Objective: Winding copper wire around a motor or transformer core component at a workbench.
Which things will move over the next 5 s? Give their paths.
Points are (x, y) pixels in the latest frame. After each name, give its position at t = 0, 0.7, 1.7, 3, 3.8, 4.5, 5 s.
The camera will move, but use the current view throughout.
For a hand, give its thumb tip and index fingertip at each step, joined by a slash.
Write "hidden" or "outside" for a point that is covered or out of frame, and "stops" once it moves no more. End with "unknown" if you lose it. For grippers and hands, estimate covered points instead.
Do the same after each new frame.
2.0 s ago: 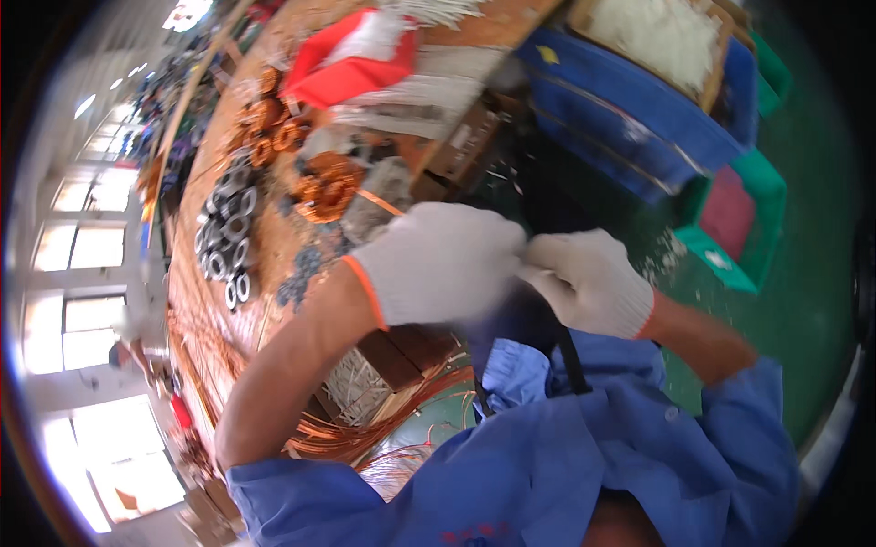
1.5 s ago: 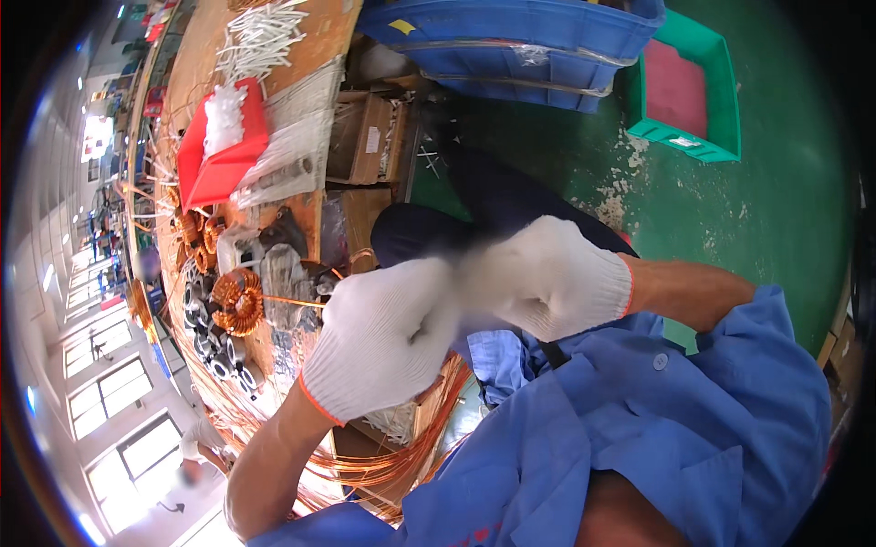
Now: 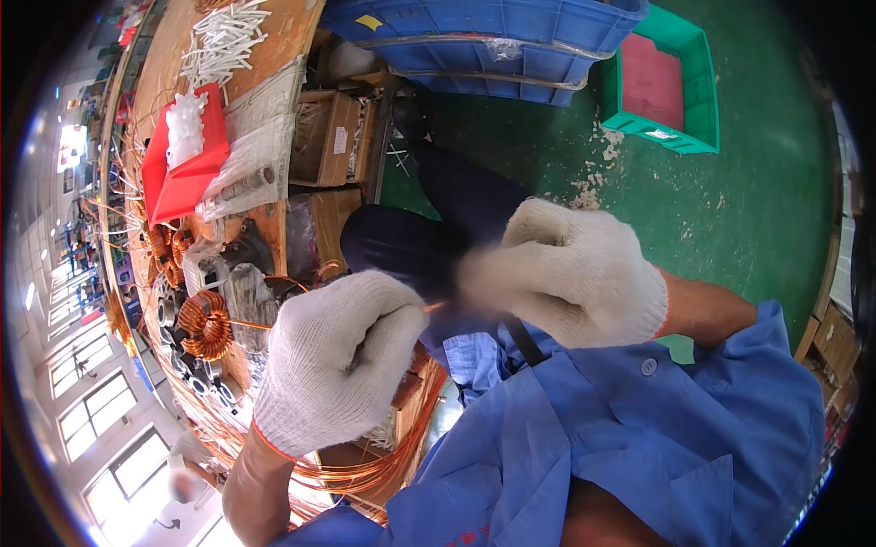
copper-wound toroidal coil: (205, 324) (205, 324) (205, 324) (204, 312) (200, 314) (207, 294) (198, 304)
white insulating sleeve: hidden hidden (290, 289) (222, 281) (225, 262) (226, 245) (224, 255)
white cable tie: hidden hidden hidden hidden hidden (191, 129) (241, 261)
left hand: (395, 311)/(409, 314) (401, 300)/(414, 281) (265, 312)/(261, 298) (220, 298)/(182, 272) (216, 298)/(202, 288) (221, 288)/(208, 278) (215, 290)/(200, 272)
right hand: (505, 291)/(487, 281) (445, 308)/(406, 258) (309, 293)/(321, 295) (283, 262)/(277, 254) (198, 101)/(211, 106) (198, 119)/(202, 116) (239, 236)/(241, 238)

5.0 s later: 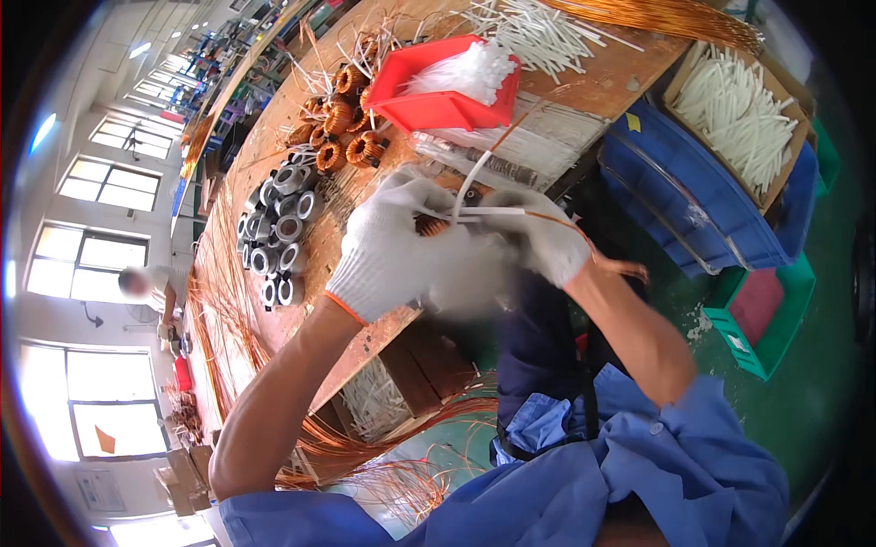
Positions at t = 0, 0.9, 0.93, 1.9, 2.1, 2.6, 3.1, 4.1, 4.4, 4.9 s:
copper-wound toroidal coil: (433, 224) (425, 255) (425, 255) (424, 252) (423, 252) (424, 252) (419, 247) (438, 221) (440, 224) (443, 229)
white insulating sleeve: (493, 212) (461, 229) (462, 229) (481, 228) (478, 230) (473, 231) (466, 225) (479, 265) (483, 278) (367, 278)
white cable tie: (468, 220) hidden hidden (447, 186) (443, 177) (442, 184) (487, 200) hidden hidden hidden
left hand: (457, 227)/(448, 199) (461, 210)/(460, 211) (459, 209)/(459, 211) (460, 205)/(457, 205) (461, 203)/(455, 208) (461, 205)/(461, 206) (451, 190)/(445, 197) (467, 229)/(439, 208) (468, 225)/(441, 211) (460, 247)/(446, 194)
right hand: (488, 203)/(483, 204) (471, 256)/(478, 250) (466, 259)/(472, 251) (471, 203)/(458, 187) (470, 189)/(463, 178) (470, 199)/(461, 193) (523, 201)/(528, 204) (541, 211)/(490, 220) (490, 216)/(482, 213) (503, 263)/(490, 298)

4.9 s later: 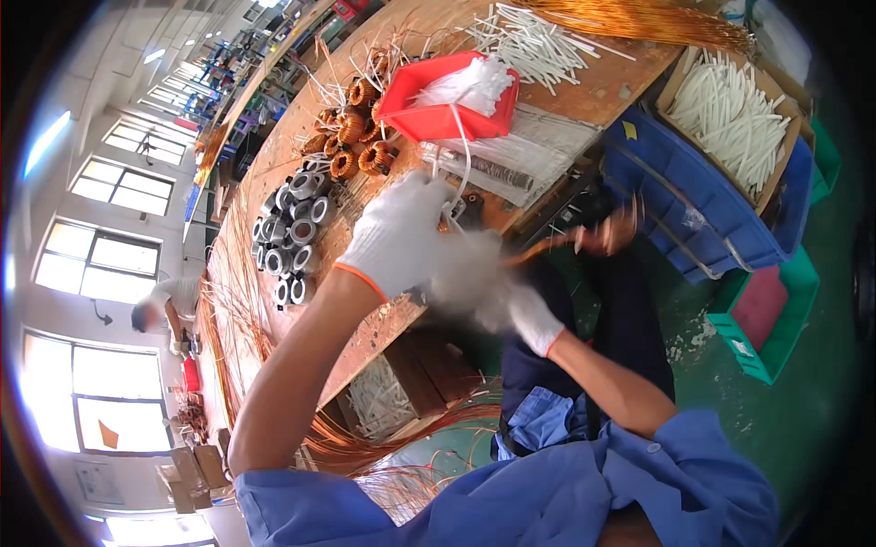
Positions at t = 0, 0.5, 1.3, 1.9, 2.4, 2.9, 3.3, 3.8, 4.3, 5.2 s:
copper-wound toroidal coil: (445, 226) (373, 312) hidden hidden hidden hidden hidden hidden hidden hidden
gray ring core with black bracket: (298, 290) (300, 290) (302, 290) (333, 254) (419, 236) (424, 233) (429, 229) (435, 222) (427, 235) (427, 235)
metal vise handle: hidden hidden hidden hidden hidden (495, 279) (516, 264) (506, 295) stops
white insulating sleeve: (375, 264) (254, 258) hidden hidden hidden hidden hidden hidden hidden hidden
left hand: (461, 242)/(448, 195) (314, 247)/(318, 255) (327, 279)/(307, 282) (341, 238)/(347, 222) (439, 231)/(434, 209) (444, 228)/(438, 212) (454, 230)/(440, 217) (454, 216)/(436, 213) (341, 339)/(326, 335) (273, 386)/(284, 384)
right hand: (504, 263)/(492, 295) (436, 320)/(440, 249) (416, 244)/(420, 234) (457, 204)/(452, 204) (516, 237)/(497, 201) (483, 386)/(460, 360) (497, 342)/(487, 286) (513, 325)/(505, 303) (524, 328)/(506, 296) (602, 307)/(600, 307)

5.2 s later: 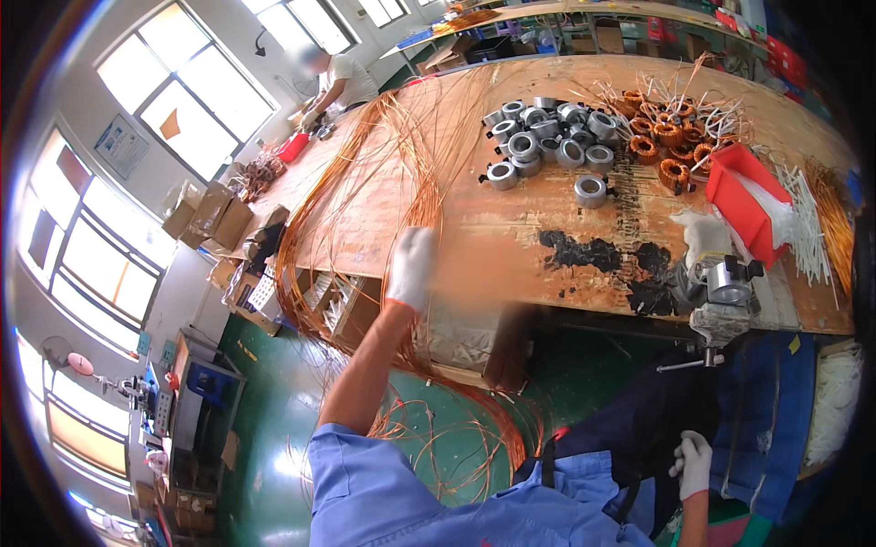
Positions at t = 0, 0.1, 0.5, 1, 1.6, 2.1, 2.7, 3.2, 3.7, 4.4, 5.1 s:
long copper wire strand: (424, 226) (525, 346) (561, 376) (467, 81) (541, 453) (563, 269) (656, 45) (737, 329) (729, 337) (613, 139) (216, 179)
left hand: (431, 230)/(438, 239) (558, 285)/(569, 300) (796, 165)/(775, 123) (691, 330)/(683, 382) (640, 236)/(649, 226) (680, 309)/(690, 298) outside (694, 170)/(694, 197) (649, 153)/(651, 158) (384, 11)/(385, 9) (834, 378)/(825, 367)
right hand: (687, 435)/(684, 433) (659, 433)/(663, 414) (650, 431)/(628, 443) (735, 360)/(779, 279) (692, 393)/(675, 403) (716, 401)/(703, 404) (727, 185)/(726, 186) (731, 366)/(733, 359) (711, 503)/(720, 494) (667, 543)/(675, 534) (786, 480)/(795, 472)

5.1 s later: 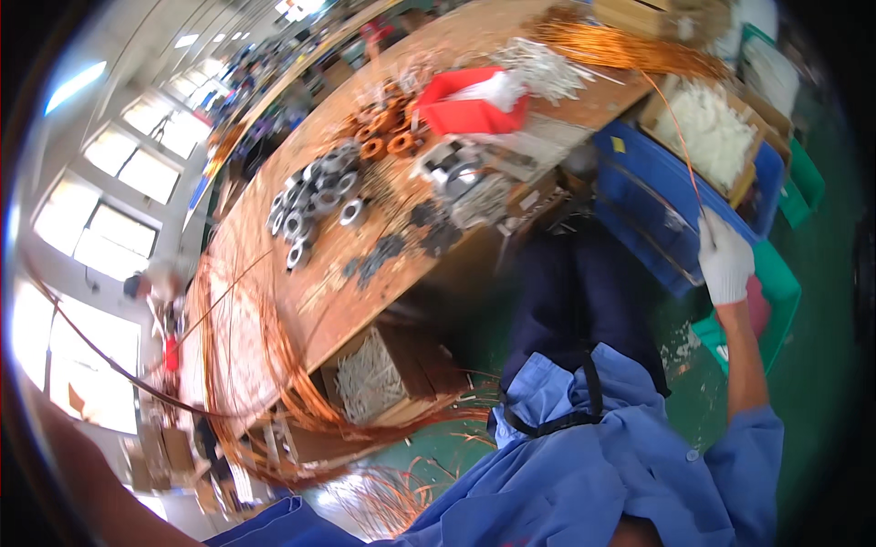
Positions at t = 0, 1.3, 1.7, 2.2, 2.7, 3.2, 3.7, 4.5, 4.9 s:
long copper wire strand: (123, 372) (530, 202) (639, 333) (625, 324) (599, 272) (565, 250) (580, 338) (620, 319) (602, 340)
left hand: (579, 119)/(568, 125) (643, 313)/(633, 313) (400, 449)/(388, 447) (596, 265)/(602, 273) (615, 144)/(632, 164) (463, 29)/(484, 42) (679, 194)/(668, 204) (594, 326)/(584, 326) (557, 355)/(547, 355)
right hand: (705, 216)/(706, 203) (658, 256)/(653, 254) (772, 238)/(768, 245) (703, 233)/(667, 244) (609, 322)/(595, 375) (608, 323)/(597, 370) (688, 266)/(671, 293) (652, 308)/(647, 319) (664, 316)/(656, 304)

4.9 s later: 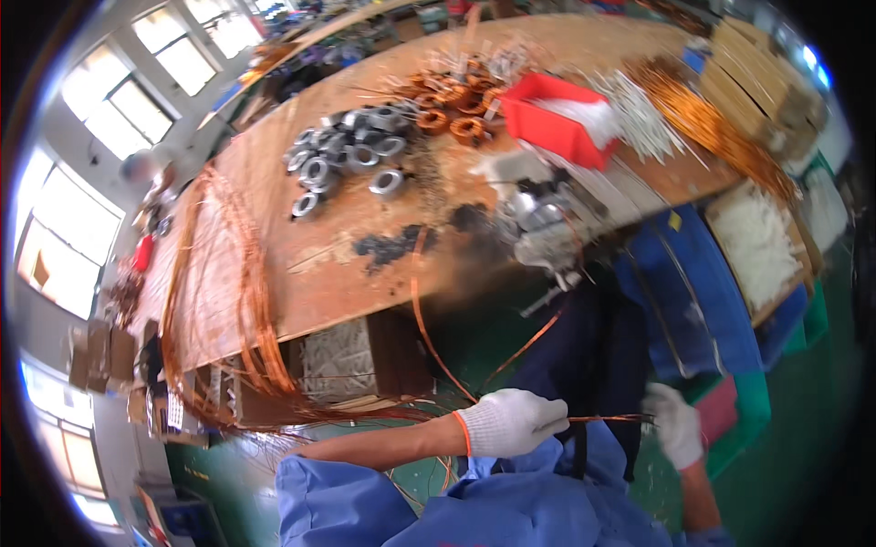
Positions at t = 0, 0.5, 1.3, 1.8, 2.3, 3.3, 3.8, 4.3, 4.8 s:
long copper wire strand: (602, 418) (567, 418) (592, 270) (565, 349) (543, 331) (560, 352) (556, 299) (623, 303) (523, 214)
metal hook tool with wrapped handle: (586, 194) (586, 194) (586, 194) hidden hidden (599, 283) (694, 481) (707, 539) (570, 241)
left hand: (564, 427)/(552, 422) (356, 295)/(337, 298) (534, 219)/(529, 192) (560, 225)/(548, 195) (525, 203)/(535, 198) (523, 179)/(530, 189) (443, 159)/(451, 155) (586, 292)/(568, 278) (530, 81)/(533, 106)
right hand: (662, 411)/(658, 396) (691, 463)/(684, 475) (643, 330)/(630, 324) (476, 196)/(492, 191) (584, 176)/(593, 169) (627, 311)/(628, 293) outside (697, 538)/(699, 537) (572, 269)/(577, 269)

